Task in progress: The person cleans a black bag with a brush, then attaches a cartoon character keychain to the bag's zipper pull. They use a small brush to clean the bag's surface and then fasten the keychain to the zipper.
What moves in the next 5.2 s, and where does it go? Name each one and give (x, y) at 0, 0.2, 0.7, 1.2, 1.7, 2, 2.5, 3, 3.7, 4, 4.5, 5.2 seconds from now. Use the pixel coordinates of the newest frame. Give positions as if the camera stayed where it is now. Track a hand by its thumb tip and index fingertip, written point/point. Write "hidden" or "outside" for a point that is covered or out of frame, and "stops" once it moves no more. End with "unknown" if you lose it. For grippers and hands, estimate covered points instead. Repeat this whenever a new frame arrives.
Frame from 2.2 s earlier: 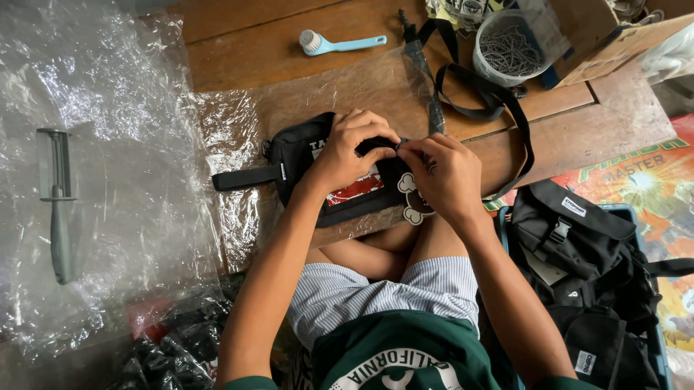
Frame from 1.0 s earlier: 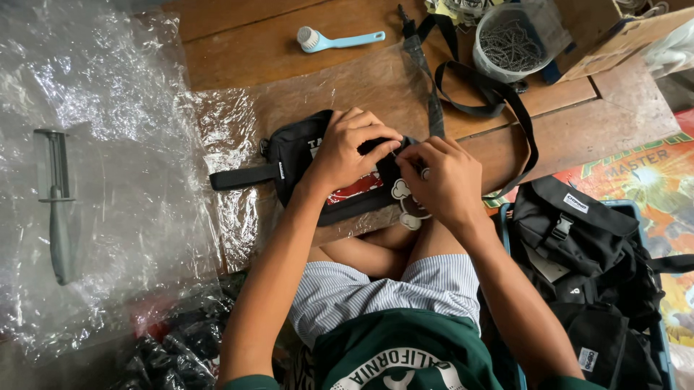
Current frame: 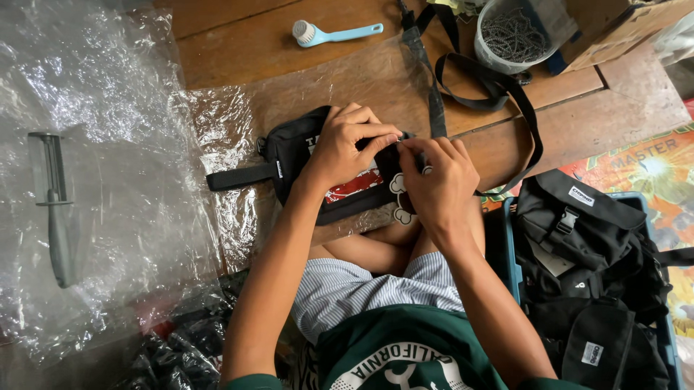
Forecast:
left hand: (396, 137)/(402, 133) (397, 137)/(401, 136) (396, 137)/(404, 136) (396, 155)/(402, 142) (396, 149)/(400, 143) (394, 146)/(398, 142) (395, 145)/(397, 143) (395, 148)/(395, 140) (391, 148)/(396, 147) stops

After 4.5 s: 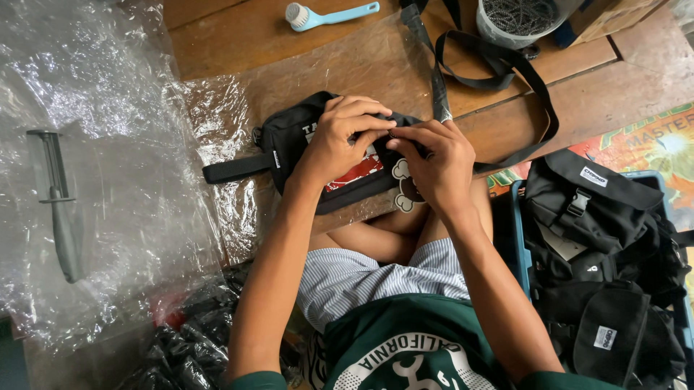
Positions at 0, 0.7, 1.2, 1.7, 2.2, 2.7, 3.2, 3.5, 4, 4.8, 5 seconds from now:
cartoon skull and crossbones keychain: (414, 185) (414, 185) (414, 188) (387, 174) (384, 172) (384, 174) (384, 171) (381, 169) (375, 167) (381, 170) (386, 170)
left hand: (389, 129)/(393, 129) (389, 132)/(390, 130) (387, 125)/(390, 126) (381, 115)/(386, 118) (381, 117)/(390, 119) (382, 131)/(391, 133) (392, 137)/(392, 135) (381, 135)/(388, 132) (377, 140)/(395, 136) (381, 149)/(385, 143) (384, 147)/(394, 136)
right hand: (393, 139)/(393, 131) (395, 138)/(408, 133) (390, 137)/(402, 125) (398, 137)/(395, 122) (384, 133)/(388, 120) (398, 126)/(397, 118) (393, 125)/(393, 118) (393, 125)/(394, 117) (394, 124)/(393, 117) (395, 118)/(391, 113) (395, 117)/(390, 113)

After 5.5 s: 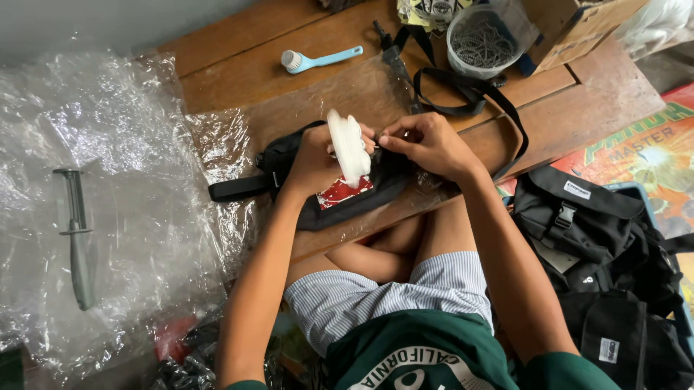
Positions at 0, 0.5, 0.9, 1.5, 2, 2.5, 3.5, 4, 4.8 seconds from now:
cartoon skull and crossbones keychain: (348, 146) (365, 108) (411, 115) (385, 95) (377, 95) (380, 106) (382, 112) (381, 114) (382, 107)
left hand: (373, 149)/(361, 152) (385, 123)/(381, 128) (385, 131)/(389, 131) (381, 123)/(382, 127) (380, 126)/(383, 126) (376, 128)/(373, 116) (371, 139)/(356, 121) (368, 142)/(356, 126) (374, 144)/(357, 125)
right hand: (384, 143)/(381, 137) (390, 139)/(391, 133) (392, 136)/(390, 136) (395, 132)/(396, 128) (386, 132)/(384, 124) (390, 134)/(389, 123) (379, 131)/(379, 132) (379, 139)/(376, 140) (377, 134)/(378, 131)

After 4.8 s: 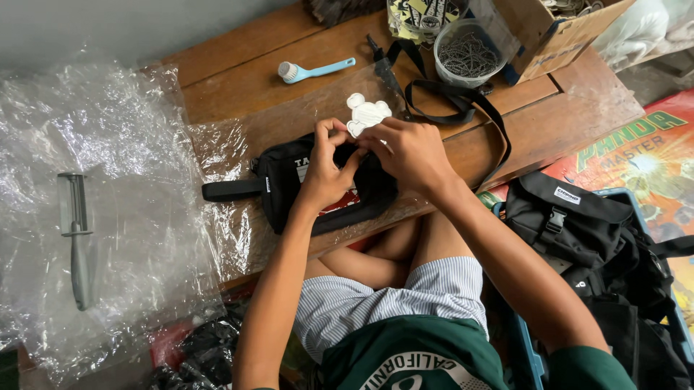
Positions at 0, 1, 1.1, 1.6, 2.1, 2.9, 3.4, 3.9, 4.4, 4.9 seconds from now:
cartoon skull and crossbones keychain: (369, 115) (363, 128) (363, 129) (376, 122) stops
right hand: (365, 141)/(365, 137) (379, 145)/(373, 148) (378, 144)/(375, 148) (377, 149)/(379, 145) (378, 149)/(377, 146) (376, 145)/(375, 141) (376, 144)/(375, 143) (376, 145)/(377, 142) (375, 145)/(373, 146) (379, 147)/(376, 149)

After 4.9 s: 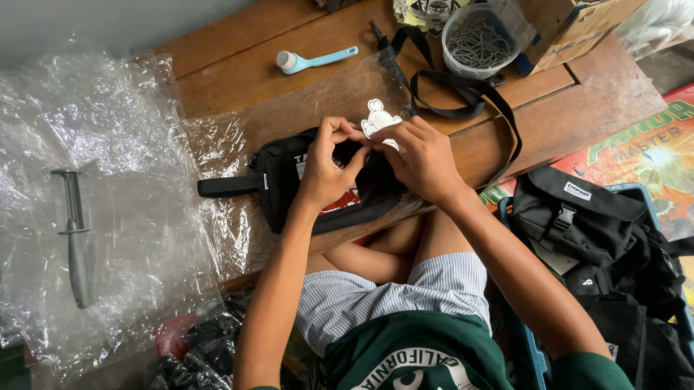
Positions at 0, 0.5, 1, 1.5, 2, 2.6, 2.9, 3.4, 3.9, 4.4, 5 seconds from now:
cartoon skull and crossbones keychain: (381, 122) (381, 122) (384, 124) (379, 125) (385, 127) (383, 130) (384, 130) (387, 131) (394, 130) (397, 127) (397, 119)
left hand: (366, 148)/(350, 134) (369, 147)/(348, 134) (370, 147)/(348, 135) (369, 147)/(344, 137) (370, 149)/(350, 151) (369, 147)/(371, 153) (375, 145)/(376, 148) (375, 147)/(375, 149) (371, 146)/(369, 152) (357, 139)/(356, 146) (379, 159)/(366, 123)
right hand: (382, 144)/(379, 145) (378, 141)/(375, 144) (382, 139)/(382, 139) (380, 141)/(380, 143) (383, 140)/(382, 142) (376, 147)/(379, 143) (379, 141)/(383, 142) (383, 144)/(389, 145) (385, 143)/(386, 139) (389, 139)/(390, 134) (396, 121)/(383, 69)

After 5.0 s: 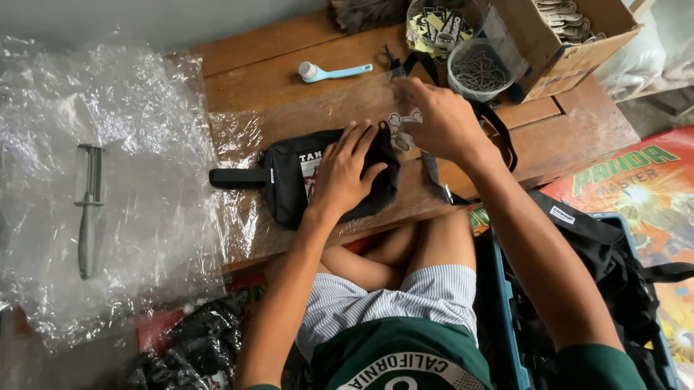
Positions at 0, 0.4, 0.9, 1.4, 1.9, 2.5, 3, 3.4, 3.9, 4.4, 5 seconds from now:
cartoon skull and crossbones keychain: (404, 129) (385, 146) (396, 157) stops
black shoulder strap with clips: (484, 119) (484, 119) (484, 119) (467, 122) (449, 125) (480, 140) (485, 143) (488, 141) (495, 136) (497, 135) (455, 155)
left hand: (386, 162)/(377, 129) (366, 159)/(361, 126) (378, 156)/(363, 127) (381, 162)/(372, 129) (380, 157)/(367, 127) (385, 135)/(376, 127) (379, 134)/(378, 133) (378, 135)/(376, 135) (378, 136)/(376, 138) stops
right hand: (404, 132)/(396, 85) (380, 156)/(382, 127) (399, 162)/(395, 150) (391, 71)/(400, 67) (400, 68)/(394, 63) (396, 126)/(400, 120) (392, 130)/(394, 120) (393, 134)/(397, 133) (393, 135)/(397, 133) (389, 137)/(393, 137) (453, 108)/(443, 100)

